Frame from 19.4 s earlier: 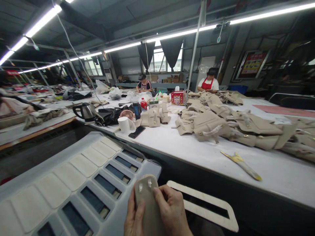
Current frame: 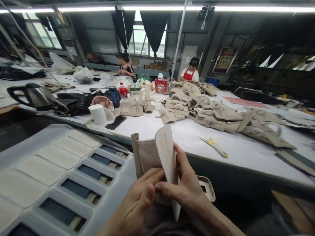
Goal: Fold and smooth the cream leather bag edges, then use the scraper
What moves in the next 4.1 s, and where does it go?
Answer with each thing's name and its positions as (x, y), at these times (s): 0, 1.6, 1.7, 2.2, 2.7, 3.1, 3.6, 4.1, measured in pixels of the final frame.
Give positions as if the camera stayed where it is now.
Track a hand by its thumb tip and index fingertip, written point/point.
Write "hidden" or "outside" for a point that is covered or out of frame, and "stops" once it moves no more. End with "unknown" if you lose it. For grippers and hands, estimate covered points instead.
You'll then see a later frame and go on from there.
beige leather handbag body: (206, 193) (174, 197) (174, 195) (176, 185) (178, 186) (179, 186) (180, 181) (181, 186)
cream rounded base panel: (168, 167) (181, 182) (180, 182) (181, 179) (183, 181) (185, 182) (185, 176) (184, 183)
right hand: (155, 185)/(172, 144) (179, 200)/(170, 175) (177, 190)/(170, 174) (166, 186)/(160, 182) (163, 190)/(159, 187) (163, 189)/(161, 186) (165, 178)/(163, 181) (162, 188)/(159, 184)

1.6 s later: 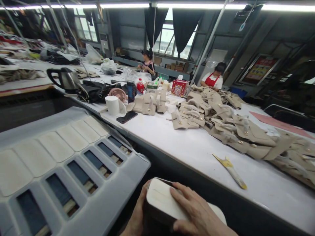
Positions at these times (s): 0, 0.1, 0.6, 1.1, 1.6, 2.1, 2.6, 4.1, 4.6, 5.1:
beige leather handbag body: (170, 222) (171, 220) (174, 212) (174, 216) (175, 216) (177, 213) (177, 219) (179, 208) (177, 218) (177, 220)
cream rounded base panel: (182, 206) (181, 205) (182, 203) (185, 206) (186, 207) (188, 201) (186, 208) (189, 205) (187, 207) (181, 207)
right hand: (175, 229)/(171, 192) (175, 214)/(171, 190) (163, 206)/(157, 197) (158, 209)/(155, 203) (159, 208)/(157, 202) (164, 196)/(161, 197) (158, 205)/(155, 198) unknown

